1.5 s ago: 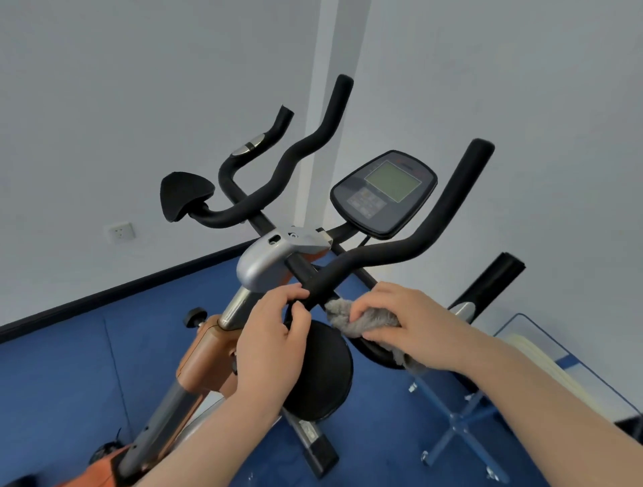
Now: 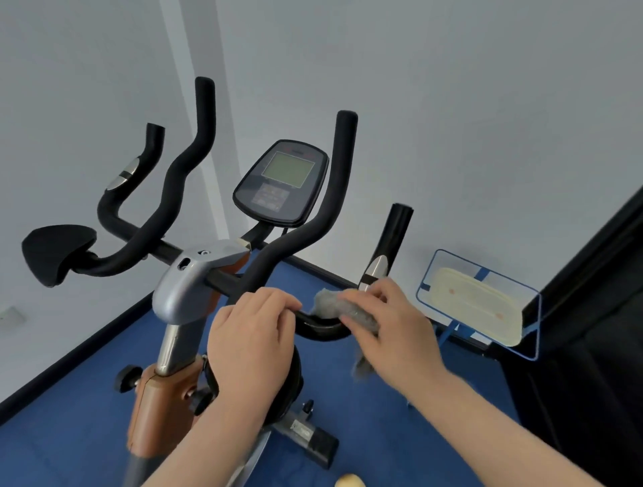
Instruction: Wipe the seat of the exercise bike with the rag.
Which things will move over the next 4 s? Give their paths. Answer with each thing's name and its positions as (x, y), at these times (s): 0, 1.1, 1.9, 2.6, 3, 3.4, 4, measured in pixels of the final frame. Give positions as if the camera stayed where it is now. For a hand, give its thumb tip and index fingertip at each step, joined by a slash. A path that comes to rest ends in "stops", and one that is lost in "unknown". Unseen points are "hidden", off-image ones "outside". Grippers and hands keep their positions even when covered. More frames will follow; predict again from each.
gray fluffy rag: (349, 316) (404, 209) (361, 280) (297, 302) (293, 307) (277, 313) (387, 242)
left hand: (278, 307)/(295, 309) (308, 275)/(321, 268) (306, 289)/(322, 280) (244, 334)/(260, 322) stops
right hand: (343, 318)/(338, 294) (411, 211)/(405, 192) (356, 277)/(353, 267) (281, 290)/(272, 282) (286, 306)/(272, 301) (275, 317)/(247, 308) (407, 255)/(383, 225)

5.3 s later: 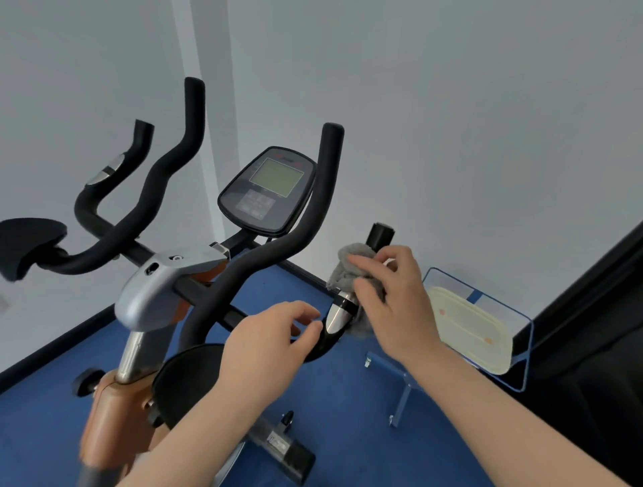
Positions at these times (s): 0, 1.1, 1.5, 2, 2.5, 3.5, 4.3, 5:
gray fluffy rag: (355, 275) (289, 332) (294, 350) (241, 396) outside outside hidden hidden
left hand: (320, 318)/(320, 314) (198, 339)/(205, 341) (203, 342)/(207, 349) (239, 385)/(242, 365) outside unknown
right hand: (354, 279)/(347, 257) (276, 328)/(270, 331) (264, 314)/(253, 312) (257, 378)/(248, 370) outside outside unknown

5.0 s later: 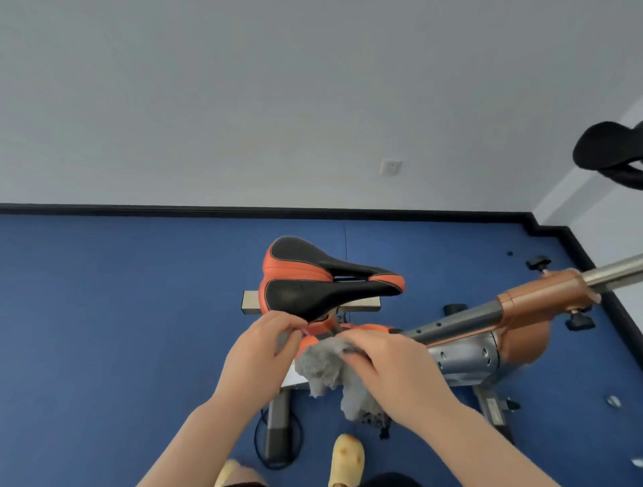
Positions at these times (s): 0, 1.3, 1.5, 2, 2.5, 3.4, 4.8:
gray fluffy rag: (339, 374) (304, 283) (300, 281) (304, 278) (354, 274) (362, 266) (295, 249)
left hand: (298, 330)/(312, 327) (262, 279)/(273, 277) (262, 279)/(273, 277) (264, 277)/(269, 280) (284, 284)/(298, 276) (293, 278)/(302, 281) (280, 281)/(287, 277)
right hand: (341, 345)/(332, 337) (287, 291)/(320, 273) (275, 289)/(291, 276) (275, 285)/(290, 266) (334, 291)/(340, 268) (367, 261)/(358, 253) (306, 263)/(280, 249)

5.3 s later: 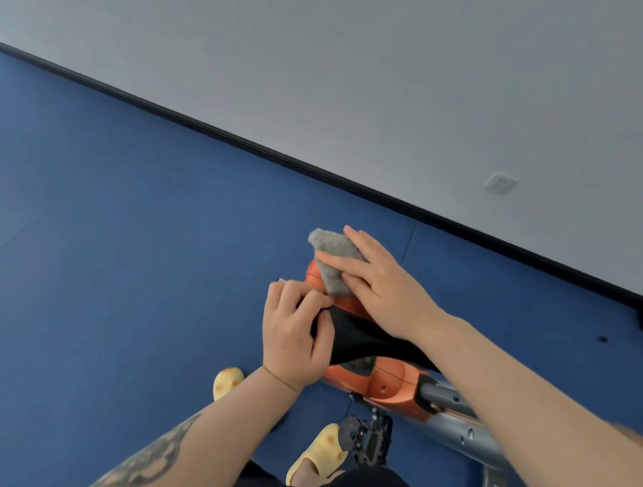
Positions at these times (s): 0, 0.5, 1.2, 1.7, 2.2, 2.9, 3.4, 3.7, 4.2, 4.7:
gray fluffy rag: (337, 257) (373, 284) (376, 280) (348, 259) (349, 265) (361, 283) (328, 267) (328, 270) (361, 289) (424, 326)
left hand: (318, 305)/(327, 305) (317, 306)/(328, 302) (317, 306)/(328, 303) (304, 263)/(318, 256) (308, 265)/(316, 255) (303, 261)/(318, 259) (300, 282)/(313, 269) (297, 281)/(312, 278) (297, 290)/(318, 294) (338, 260)/(361, 259)
right hand: (346, 270)/(317, 254) (386, 309)/(354, 285) (363, 314)/(347, 275) (351, 250)/(349, 233) (349, 263)/(349, 232) (329, 310)/(334, 264) (322, 255)/(307, 243) (324, 242)/(313, 237) (355, 276)/(360, 248) (404, 293)/(408, 280)

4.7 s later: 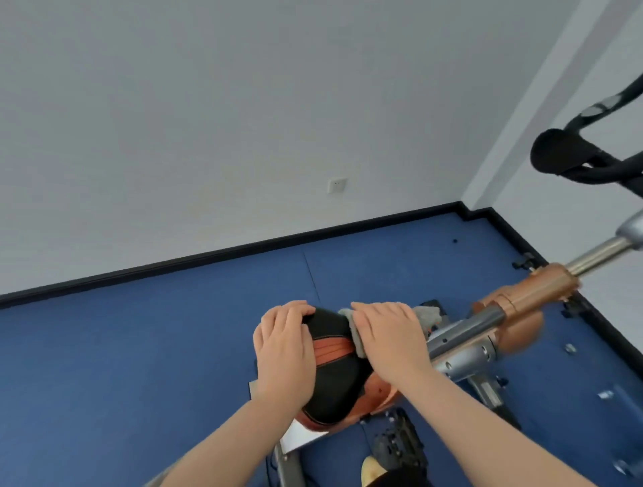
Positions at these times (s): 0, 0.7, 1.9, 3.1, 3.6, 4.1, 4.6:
gray fluffy rag: (384, 325) (404, 324) (393, 330) (367, 350) (331, 354) (356, 342) (348, 362)
left hand: (295, 328)/(311, 314) (324, 332)/(342, 318) (336, 319)/(344, 321) (319, 318)/(339, 321) (316, 315)/(341, 316) (318, 313)/(344, 313) (314, 314)/(342, 311)
right hand: (356, 314)/(349, 302) (389, 309)/(393, 288) (397, 302)/(388, 312) (350, 354)/(367, 327) (310, 366)/(350, 347) (340, 342)/(375, 332) (330, 365)/(380, 371)

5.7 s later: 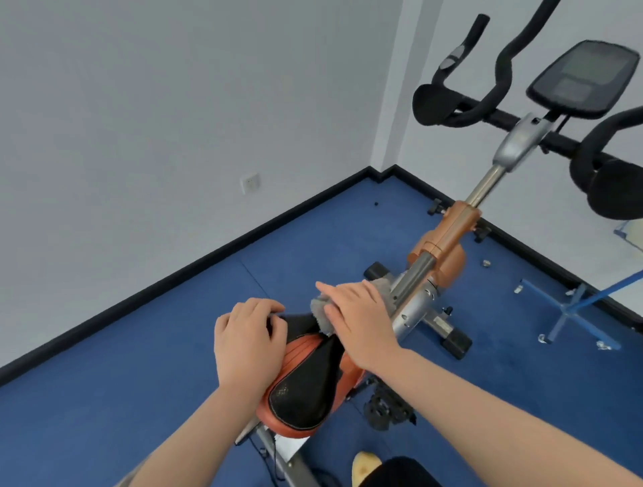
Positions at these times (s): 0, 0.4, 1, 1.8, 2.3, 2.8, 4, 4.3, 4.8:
gray fluffy rag: (347, 305) (333, 310) (325, 320) (346, 298) (318, 321) (254, 339) (247, 374) (269, 346) (251, 353)
left hand: (271, 317)/(283, 313) (270, 342)/(251, 319) (263, 348)/(246, 324) (262, 347)/(244, 321) (273, 384)/(232, 366) (273, 383)/(232, 372) (304, 367)/(264, 383) stops
right hand: (330, 301)/(317, 286) (304, 311)/(300, 315) (308, 318)/(293, 311) (337, 279)/(337, 296) (308, 303)/(309, 308) (241, 328)/(232, 334) (225, 403)/(233, 388) (271, 359)/(237, 345) (243, 357)/(221, 352)

